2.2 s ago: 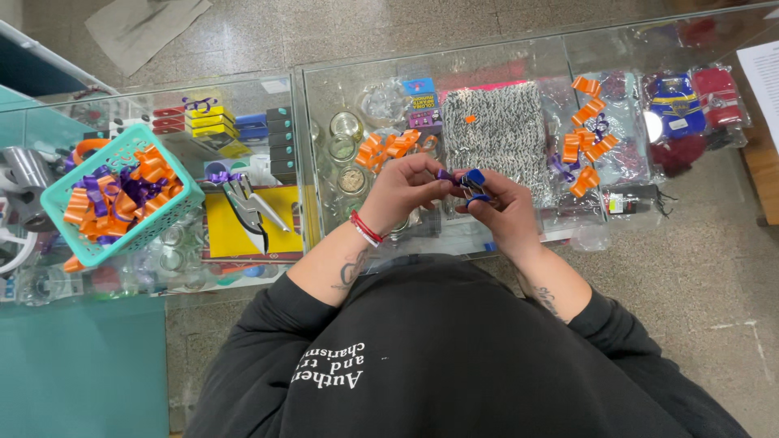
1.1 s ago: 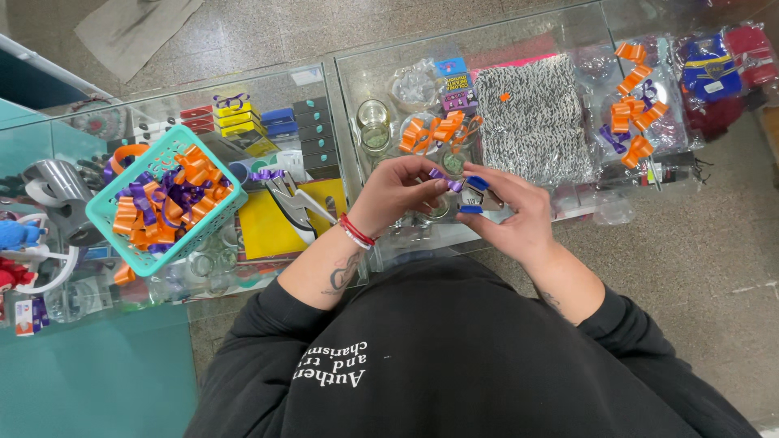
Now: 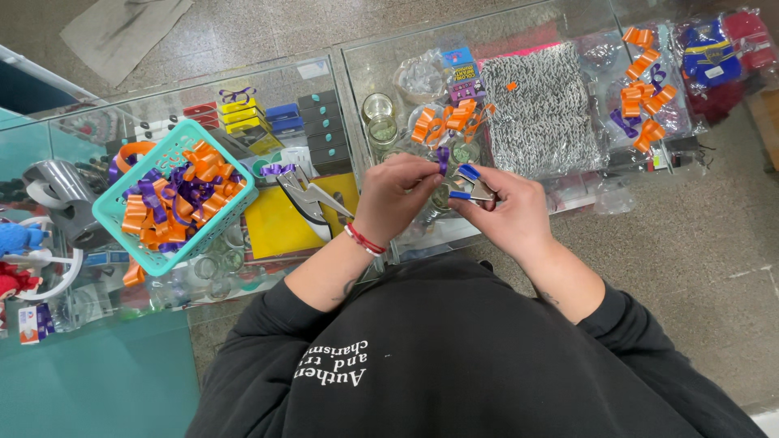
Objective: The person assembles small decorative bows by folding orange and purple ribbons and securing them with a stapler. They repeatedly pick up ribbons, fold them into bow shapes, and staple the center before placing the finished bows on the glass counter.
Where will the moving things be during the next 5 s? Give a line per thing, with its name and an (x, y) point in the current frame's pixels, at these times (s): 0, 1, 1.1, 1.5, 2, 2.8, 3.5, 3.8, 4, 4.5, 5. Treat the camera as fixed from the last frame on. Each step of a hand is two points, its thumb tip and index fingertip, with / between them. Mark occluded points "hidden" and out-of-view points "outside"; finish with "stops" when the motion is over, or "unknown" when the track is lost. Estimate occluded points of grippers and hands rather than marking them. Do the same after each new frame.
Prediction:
right hand: (451, 202)/(464, 168) (451, 189)/(463, 164) (452, 188)/(463, 163) (452, 188)/(462, 165) (457, 186)/(462, 169) (447, 192)/(453, 165) stops

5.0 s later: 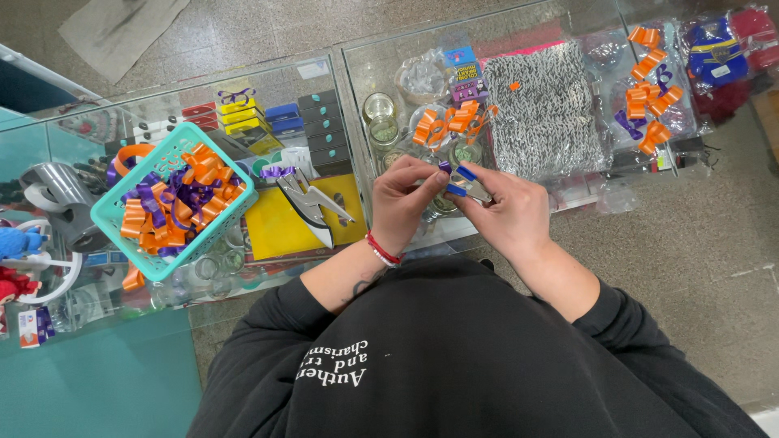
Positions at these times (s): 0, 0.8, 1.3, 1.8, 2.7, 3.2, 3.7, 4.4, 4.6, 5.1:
blue staple remover: (467, 184) (465, 187) (467, 189) (500, 186) (608, 172) (648, 169) (618, 150) (540, 157) (526, 155) (498, 157)
purple ribbon bow: (444, 168) (446, 167) (443, 165) (435, 125) (435, 109) stops
purple ribbon bow: (627, 122) (627, 122) (627, 122) (627, 122) (627, 122) (634, 117) (599, 120) (509, 136) (499, 141) (473, 141)
left hand: (445, 175)/(442, 170) (447, 173)/(447, 173) (448, 168)/(450, 170) (432, 130)/(432, 136) (580, 127)/(592, 124) (617, 127)/(618, 127) (599, 121)/(598, 121) (511, 146)/(503, 135) (501, 148)/(495, 142) (473, 140)/(472, 143)
right hand: (453, 192)/(464, 163) (451, 189)/(458, 169) (457, 194)/(466, 168) (482, 197)/(501, 166) (601, 181)/(600, 171) (665, 173)/(630, 173) (624, 158)/(602, 159) (516, 176)/(533, 145) (502, 168)/(521, 141) (482, 169)/(499, 138)

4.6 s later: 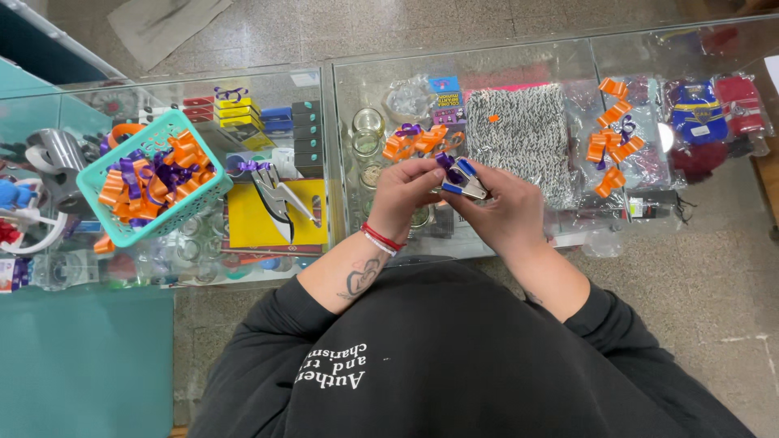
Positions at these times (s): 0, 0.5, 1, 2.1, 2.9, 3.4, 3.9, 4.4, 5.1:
blue staple remover: (464, 180) (443, 179) (434, 172) (436, 176) (434, 181) (433, 180) (435, 179) (435, 181) (433, 185)
purple ribbon bow: (447, 164) (427, 162) (421, 158) (420, 162) (420, 164) (421, 162) (422, 163) (422, 166) (422, 170)
left hand: (447, 171)/(445, 165) (424, 161)/(426, 163) (416, 164)/(417, 161) (417, 167)/(418, 169) (416, 167)/(417, 172) (416, 167)/(417, 168) (415, 166)/(416, 168) (416, 169)/(417, 173) (414, 172)/(415, 174)
right hand: (442, 189)/(460, 166) (427, 188)/(444, 161) (430, 182)/(440, 154) (431, 186)/(438, 157) (432, 185)/(434, 163) (431, 186)/(436, 162) (428, 187)/(440, 159) (431, 187)/(437, 164) (429, 189)/(432, 169)

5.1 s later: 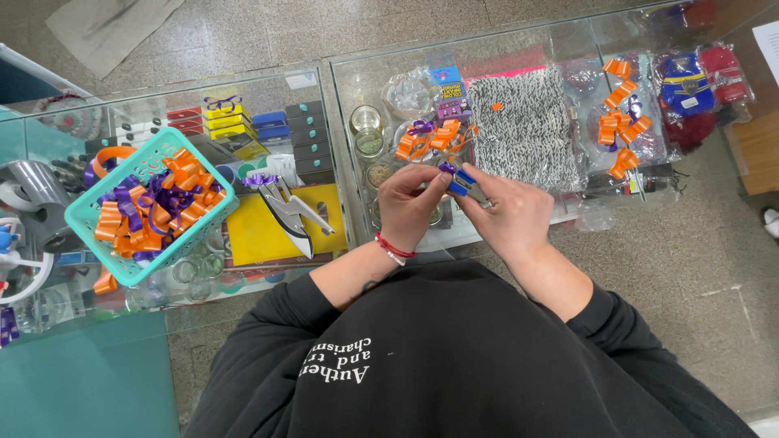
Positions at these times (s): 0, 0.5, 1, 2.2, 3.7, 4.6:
blue staple remover: (467, 185) (472, 180) (482, 190) (600, 179) (491, 191) (466, 199)
orange ribbon bow: (607, 129) (607, 129) (607, 129) (654, 117) (468, 192) (451, 198)
left hand: (447, 173)/(448, 176) (447, 175)/(447, 176) (447, 129)/(444, 131) (626, 128)/(598, 126) (449, 190)/(455, 194) (449, 194)/(445, 204)
right hand: (462, 189)/(466, 169) (460, 190)/(473, 162) (469, 198)/(481, 170) (596, 188)/(591, 177) (485, 205)/(483, 172) (467, 209)/(461, 178)

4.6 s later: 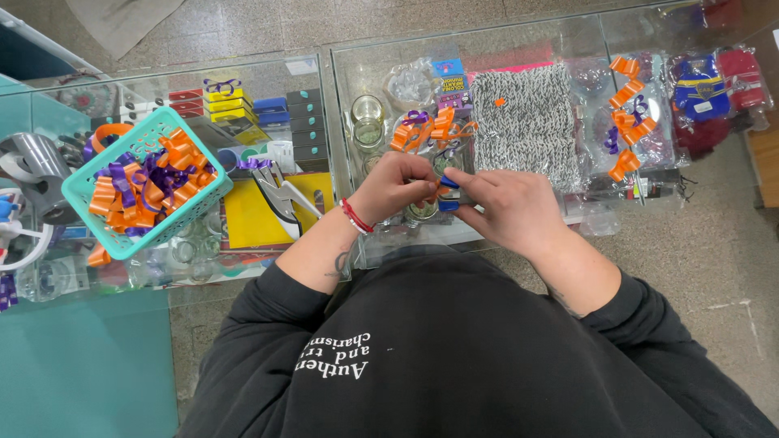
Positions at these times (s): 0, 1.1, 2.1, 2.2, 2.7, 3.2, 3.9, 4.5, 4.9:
blue staple remover: (454, 193) (458, 189) (462, 189) (461, 188) (496, 182) (551, 207) (645, 181) (585, 169) (501, 178)
orange ribbon bow: (436, 191) (443, 189) (441, 177) (439, 177) (425, 119) (445, 104) (432, 99) stops
orange ribbon bow: (624, 164) (624, 164) (624, 164) (624, 164) (624, 164) (624, 164) (628, 157) (530, 158) (457, 145)
left hand: (438, 188)/(434, 198) (444, 182)/(443, 191) (435, 176)/(434, 189) (435, 177)/(433, 189) (416, 128)/(415, 125) (444, 112)/(431, 108) (635, 166)/(618, 160) (536, 124)/(530, 160) (455, 161)/(454, 150)
right hand: (455, 204)/(449, 172) (459, 196)/(454, 172) (465, 194)/(461, 162) (463, 195)/(460, 163) (484, 198)/(493, 164) (532, 218)/(550, 193) (633, 190)/(631, 186) (572, 185)/(585, 158) (482, 193)/(495, 155)

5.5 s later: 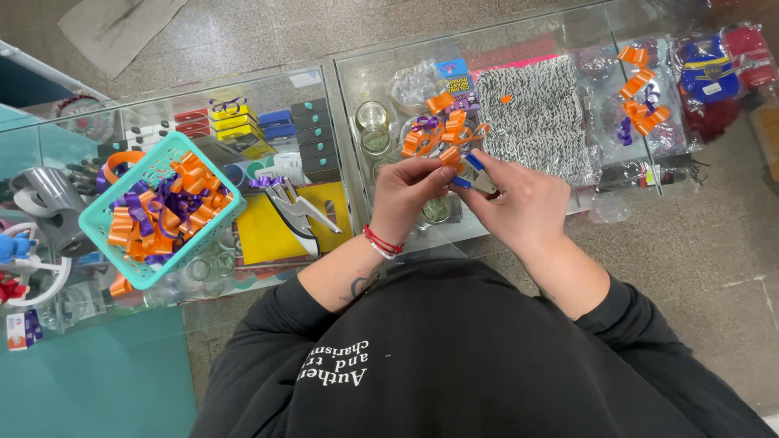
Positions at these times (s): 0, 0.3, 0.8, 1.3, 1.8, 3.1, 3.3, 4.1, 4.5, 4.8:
left hand: (450, 171)/(448, 164) (446, 166)/(447, 169) (454, 177)/(453, 186) (444, 167)/(445, 176) (441, 168)/(445, 174) (445, 171)/(447, 184) stops
right hand: (463, 185)/(476, 152) (460, 188)/(473, 156) (467, 188)/(478, 162) (466, 187)/(481, 158) (461, 190)/(474, 156) (462, 190)/(468, 161) (460, 188)/(469, 161) (459, 188)/(472, 158) (460, 190)/(473, 159) (460, 190)/(465, 165)

